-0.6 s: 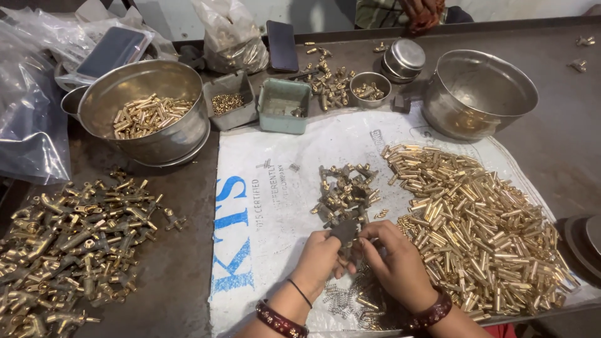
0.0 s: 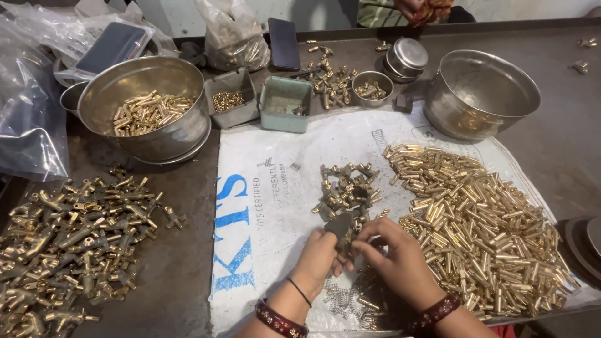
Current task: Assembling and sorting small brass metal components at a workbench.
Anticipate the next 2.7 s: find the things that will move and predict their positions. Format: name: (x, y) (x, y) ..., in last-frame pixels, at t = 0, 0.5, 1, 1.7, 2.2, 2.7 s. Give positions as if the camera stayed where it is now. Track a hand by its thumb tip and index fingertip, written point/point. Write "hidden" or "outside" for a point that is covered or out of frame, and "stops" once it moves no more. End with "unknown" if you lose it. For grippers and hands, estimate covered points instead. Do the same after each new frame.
small dark flat metal plate: (340, 225) (321, 218) (345, 234) (349, 234) (340, 229) (354, 246)
left hand: (340, 235)/(352, 241) (323, 223)/(333, 235) (345, 248)/(350, 223) (351, 254)/(353, 221) (338, 229)/(346, 225) (353, 262)/(363, 243)
right hand: (358, 248)/(362, 241) (356, 276)/(357, 269) (374, 234)/(373, 221) (379, 236)/(375, 221) (361, 262)/(364, 254) (388, 234)/(380, 221)

